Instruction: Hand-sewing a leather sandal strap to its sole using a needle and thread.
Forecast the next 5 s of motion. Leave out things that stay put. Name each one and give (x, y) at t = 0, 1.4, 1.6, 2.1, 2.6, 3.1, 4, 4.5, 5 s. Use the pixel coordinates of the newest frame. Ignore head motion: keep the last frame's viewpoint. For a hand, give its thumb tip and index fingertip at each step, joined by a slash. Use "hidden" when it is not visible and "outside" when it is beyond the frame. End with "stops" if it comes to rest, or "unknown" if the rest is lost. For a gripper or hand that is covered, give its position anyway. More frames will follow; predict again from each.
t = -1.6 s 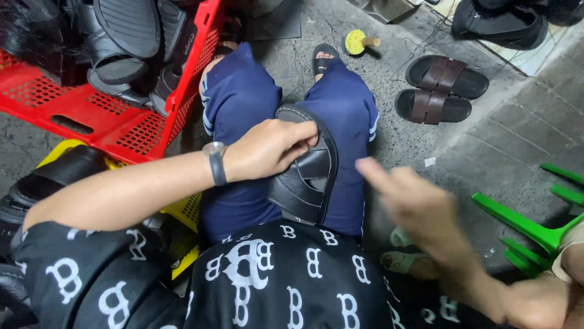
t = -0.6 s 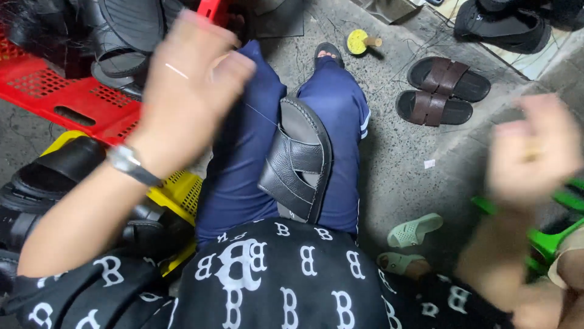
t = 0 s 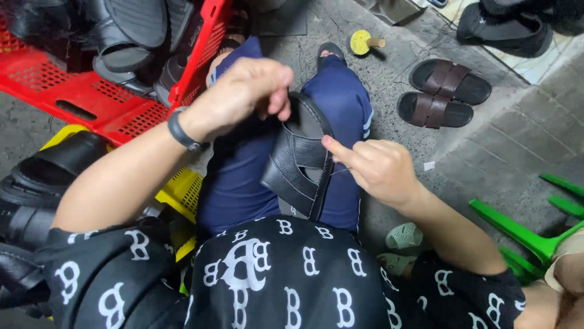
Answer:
black leather sandal: (301, 160) (307, 166) (307, 165) (308, 163) (305, 160) (312, 171) (313, 159) (310, 161) (307, 163)
wooden-handled sewing awl: (343, 166) (342, 169) (340, 166) (348, 199) (518, 226) (350, 155) (357, 167) (344, 166) (341, 165)
thin black sewing thread: (336, 172) hidden hidden hidden (356, 171) hidden hidden hidden hidden
left hand: (291, 72)/(287, 103) (324, 144)/(335, 147) (315, 143)/(318, 130) (297, 118)/(312, 120) (193, 66)/(190, 70) (306, 151)/(307, 166) (334, 176)/(328, 143) (302, 151)/(300, 137) (317, 138)/(318, 133)
right hand: (345, 158)/(326, 138) (340, 174)/(341, 161) (336, 171)/(339, 158) (363, 208)/(341, 194) (510, 217)/(511, 225) (346, 156)/(339, 139) (362, 169)/(341, 158) (339, 172)/(337, 157) (339, 171)/(339, 157)

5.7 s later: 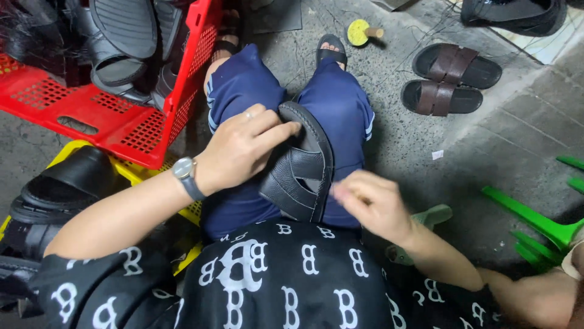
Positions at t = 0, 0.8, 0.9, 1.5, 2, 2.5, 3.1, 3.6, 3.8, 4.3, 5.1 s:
black leather sandal: (301, 166) (297, 170) (301, 173) (297, 181) (283, 164) (286, 165) (283, 161) (284, 159) (285, 159) (287, 162) (303, 155)
wooden-handled sewing awl: (351, 195) (352, 177) (345, 172) (357, 155) (367, 141) (356, 145) (359, 141) (361, 139) (362, 138) (386, 104) (390, 66)
thin black sewing thread: (345, 167) (336, 171) (341, 188) hidden hidden hidden hidden hidden hidden hidden hidden
left hand: (276, 132)/(296, 125) (275, 152)/(264, 147) (287, 163)/(283, 174) (245, 127)/(243, 103) (280, 154)/(271, 130) (283, 155)/(273, 135) (282, 152)/(271, 135) (283, 151)/(272, 134) (284, 151)/(272, 134) (288, 159)/(276, 139) (318, 164)/(305, 144)
right hand: (336, 193)/(331, 185) (343, 172)/(340, 163) (344, 164)/(329, 153) (327, 163)/(336, 133) (351, 132)/(366, 113) (345, 137)/(348, 121) (348, 132)/(350, 120) (349, 129)/(351, 119) (350, 128)/(351, 119) (372, 105)/(386, 84) (388, 72)/(389, 64)

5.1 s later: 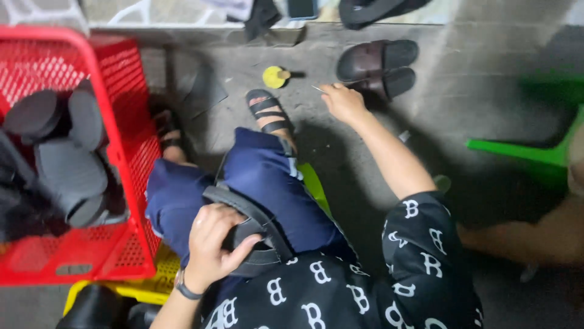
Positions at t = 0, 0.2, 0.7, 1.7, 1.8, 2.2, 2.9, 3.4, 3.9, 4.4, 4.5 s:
black leather sandal: (248, 228) (247, 223) (245, 217) (254, 227) (254, 228) (254, 227) (253, 226) (252, 226) (249, 235) (250, 243) (249, 242)
wooden-handled sewing awl: (323, 90) (311, 92) (295, 81) (277, 225) (289, 219) (289, 223) (274, 219) (271, 221) (269, 218) stops
left hand: (258, 238)/(242, 223) (256, 233)/(241, 218) (252, 231)/(240, 217) (264, 243)/(237, 222) (266, 245)/(238, 223) (268, 240)/(243, 219) (218, 220)/(230, 206) (213, 210)/(212, 213) (224, 229)/(231, 229) (221, 246)/(224, 242) (226, 237)/(228, 233)
right hand: (323, 97)/(322, 89) (304, 97)/(311, 81) (291, 86)/(306, 64) (290, 224)/(265, 219) (289, 224)/(262, 218) (295, 225)/(264, 216) (271, 226)/(275, 215) (270, 229)/(268, 212) stops

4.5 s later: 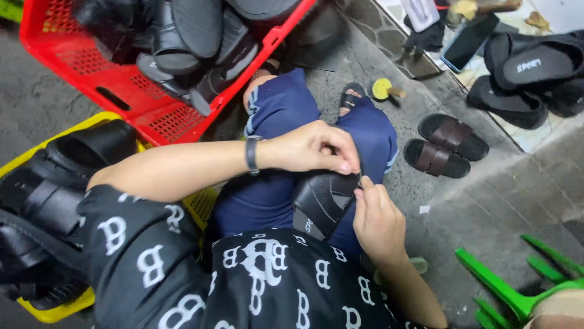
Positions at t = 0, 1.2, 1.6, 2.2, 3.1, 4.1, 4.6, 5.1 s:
black leather sandal: (324, 194) (340, 187) (336, 183) (336, 183) (340, 180) (333, 180) stops
wooden-handled sewing awl: (360, 182) (371, 192) (449, 233) (386, 192) (366, 184) (425, 200) (374, 189) (362, 183)
thin black sewing thread: hidden (368, 187) (380, 185) (368, 185) hidden hidden hidden hidden
left hand: (353, 171)/(359, 169) (335, 158)/(353, 156) (329, 132)/(322, 128) (323, 110)/(320, 127) (360, 197)/(363, 165) (341, 160)/(345, 156) (339, 164)/(334, 158) (339, 164)/(335, 156)
right hand: (357, 191)/(363, 178) (369, 198)/(371, 193) (458, 234)/(459, 212) (377, 194)/(367, 174) (366, 187)/(363, 178) (421, 204)/(407, 175) (381, 195)/(362, 179) (368, 191)/(360, 176)

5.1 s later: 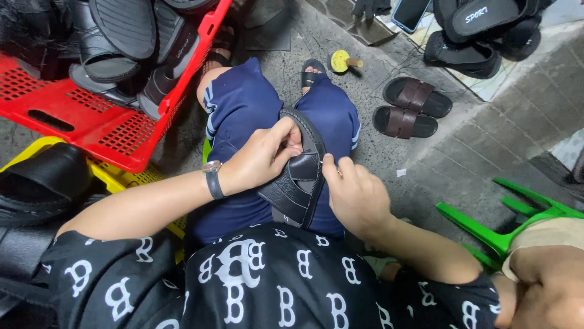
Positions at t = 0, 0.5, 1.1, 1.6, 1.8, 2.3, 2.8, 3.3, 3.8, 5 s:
wooden-handled sewing awl: (328, 165) (371, 170) (351, 166) (327, 165) (331, 166) (331, 168) (344, 173) (342, 166) (515, 118) (327, 161)
thin black sewing thread: hidden hidden hidden hidden hidden hidden hidden (332, 163) (285, 140) hidden
left hand: (301, 151)/(296, 144) (300, 147)/(299, 144) (294, 141)/(301, 137) (294, 143)/(293, 135) (306, 144)/(302, 137) (307, 144)/(304, 132) (298, 146)/(307, 143) (285, 145)/(308, 137) (210, 79)/(209, 79) (327, 183)/(312, 157)
right hand: (336, 172)/(325, 158) (370, 171)/(350, 151) (353, 171)/(331, 158) (325, 167)/(324, 158) (328, 173)/(330, 159) (327, 173)/(331, 160) (354, 176)/(348, 156) (337, 172)/(338, 170) (488, 114)/(484, 91) (337, 168)/(327, 157)

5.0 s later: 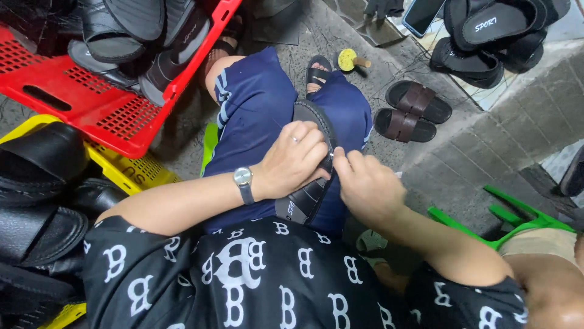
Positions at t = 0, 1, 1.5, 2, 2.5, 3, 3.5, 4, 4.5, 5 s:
black leather sandal: (308, 169) (309, 166) (313, 165) (314, 164) (314, 160) (321, 161) (313, 165) (308, 160) (309, 167) (312, 164)
wooden-handled sewing awl: (336, 159) (356, 172) (350, 160) (375, 170) (356, 156) (369, 159) (343, 161) (341, 162) (342, 165) (350, 195)
thin black sewing thread: hidden hidden (343, 158) (357, 157) (349, 156) hidden hidden hidden hidden hidden
left hand: (337, 180)/(323, 153) (320, 139)/(325, 140) (296, 139)/(318, 133) (297, 142)/(288, 139) (290, 100)/(287, 100) (334, 183)/(327, 144) (329, 179)/(325, 134) (303, 131)/(295, 135) (321, 143)/(324, 139) (294, 117)/(329, 113)
right hand: (346, 166)/(336, 154) (366, 176)/(350, 150) (346, 168)/(348, 158) (355, 167)/(370, 170) (355, 162)/(342, 137) (365, 162)/(344, 150) (340, 165)/(337, 151) (340, 172)/(338, 154) (339, 170)/(341, 153) (359, 196)/(334, 186)

